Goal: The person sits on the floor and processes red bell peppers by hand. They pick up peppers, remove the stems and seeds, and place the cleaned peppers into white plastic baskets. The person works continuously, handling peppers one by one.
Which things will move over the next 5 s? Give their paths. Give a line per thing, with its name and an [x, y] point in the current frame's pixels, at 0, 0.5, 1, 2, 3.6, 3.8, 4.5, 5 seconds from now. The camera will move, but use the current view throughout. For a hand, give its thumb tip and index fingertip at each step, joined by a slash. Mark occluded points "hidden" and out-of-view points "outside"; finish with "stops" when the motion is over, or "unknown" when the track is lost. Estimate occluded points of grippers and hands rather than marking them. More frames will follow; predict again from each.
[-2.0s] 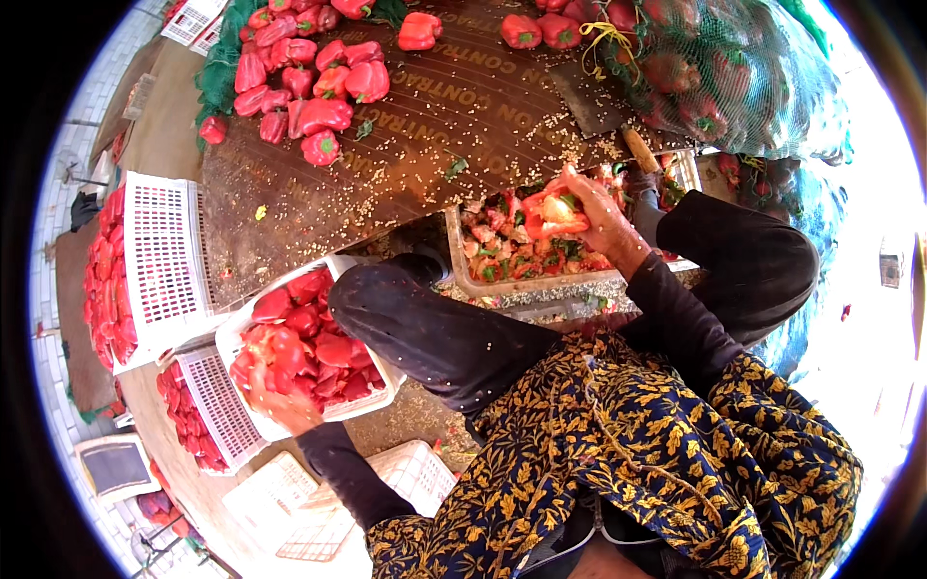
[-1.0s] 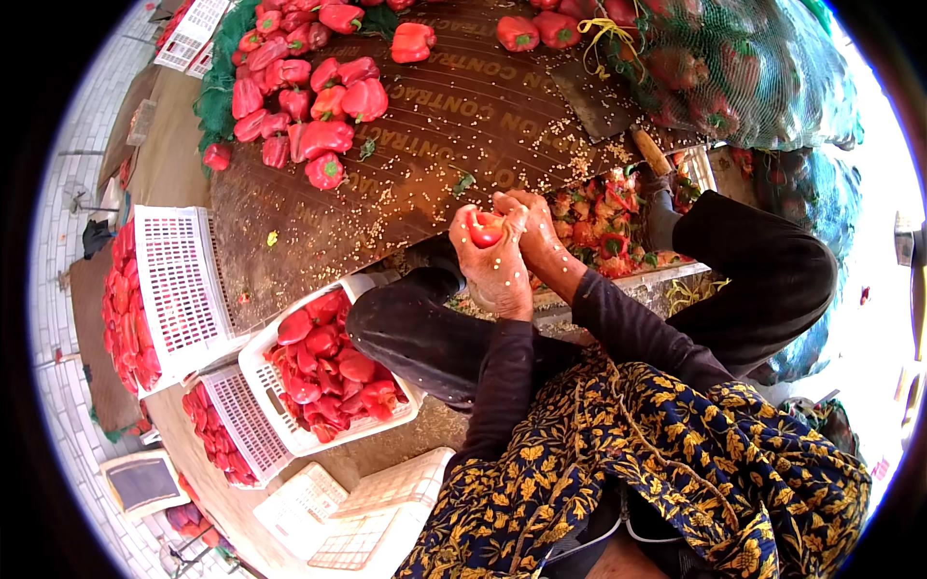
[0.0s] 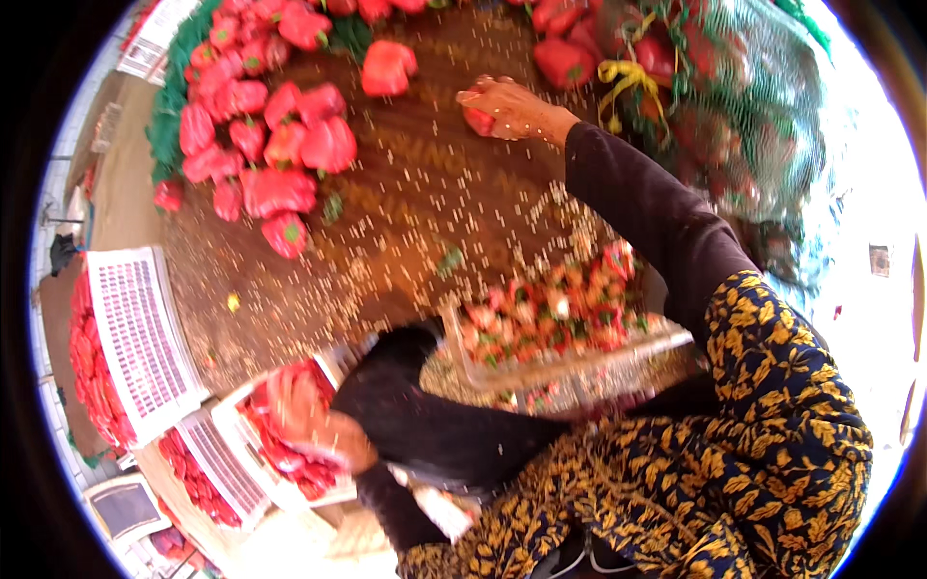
red bell pepper: [481, 114] [530, 332] [517, 314] [527, 377] [511, 394] [491, 430] [367, 442] [393, 399]
left hand: [301, 392]/[302, 372] [543, 346]/[521, 297] [523, 321]/[509, 298] [543, 377]/[520, 321] [411, 441]/[336, 419] [530, 396]/[463, 366] [374, 425]/[356, 386] [344, 366]/[382, 308]
right hand: [494, 129]/[457, 99] [531, 343]/[516, 319] [521, 315]/[515, 290] [526, 344]/[520, 328] [527, 313]/[492, 333] [528, 353]/[516, 387] [570, 423]/[593, 422] [434, 371]/[407, 337]

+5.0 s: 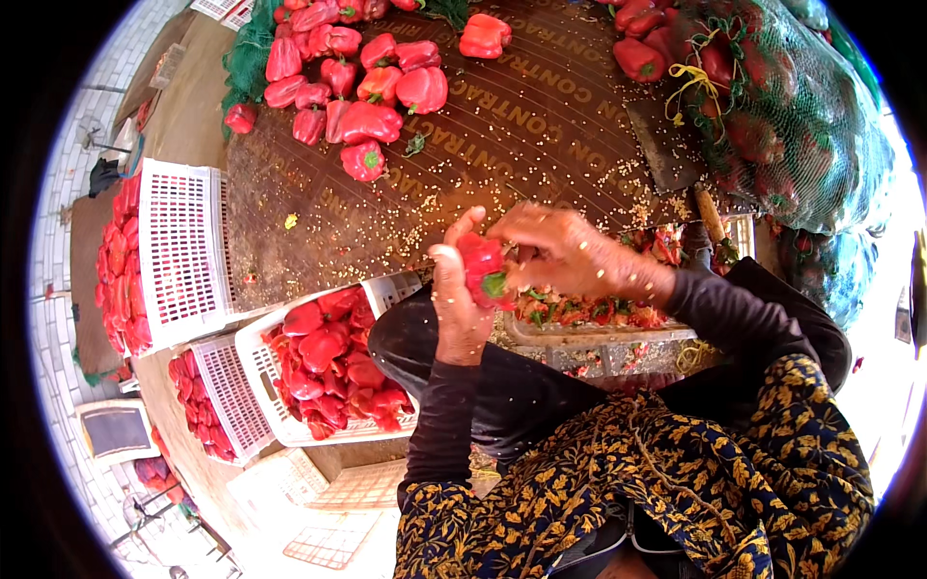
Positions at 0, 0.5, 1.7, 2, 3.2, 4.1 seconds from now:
large red bell pepper: [639, 59] [639, 59] [588, 220] [590, 251] [576, 266] [597, 285]
left hand: [432, 248]/[474, 215] [494, 247]/[480, 242] [594, 287]/[562, 240] [584, 280]/[558, 249] [588, 299]/[559, 249] [585, 300]/[582, 254]
right hand: [513, 274]/[497, 238] [501, 284]/[502, 261] [582, 242]/[575, 209] [592, 292]/[595, 260] [577, 280]/[576, 245] [595, 285]/[589, 261]

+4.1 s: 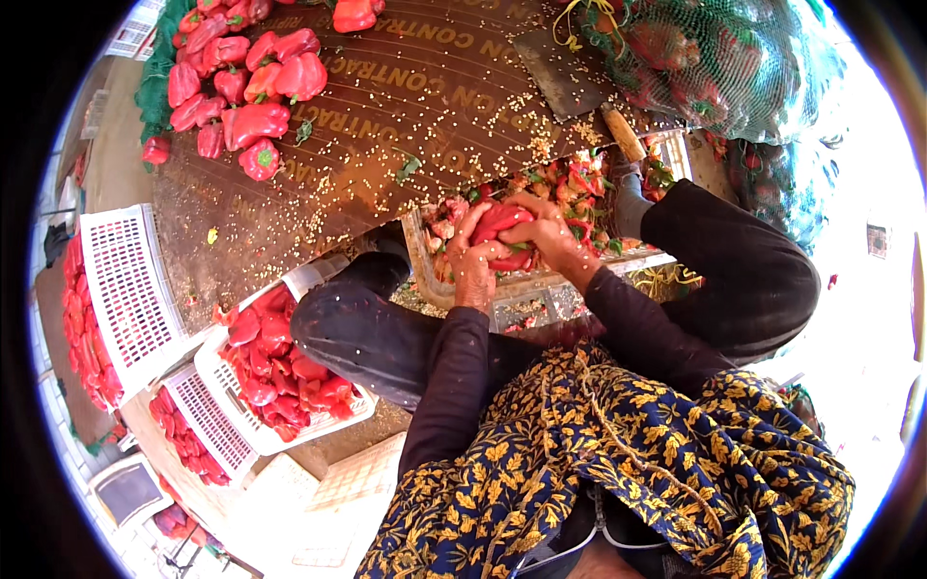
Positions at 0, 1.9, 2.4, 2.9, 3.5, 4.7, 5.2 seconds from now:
large red bell pepper: [504, 234] [256, 404] hidden hidden hidden hidden hidden
long red bell pepper: [259, 123] [259, 123] [259, 123] [460, 177] [474, 222] [496, 248] [494, 229]
left hand: [500, 252]/[490, 205] [330, 321]/[291, 297] [254, 161]/[208, 155] [461, 206]/[481, 153] [500, 243]/[486, 219] [468, 221]/[477, 219] [478, 209]/[479, 217]
right hand: [508, 235]/[499, 210] [526, 266]/[536, 264] [478, 245]/[478, 240] [515, 188]/[509, 197] [509, 208]/[502, 210] [511, 256]/[498, 216] [504, 222]/[495, 210]

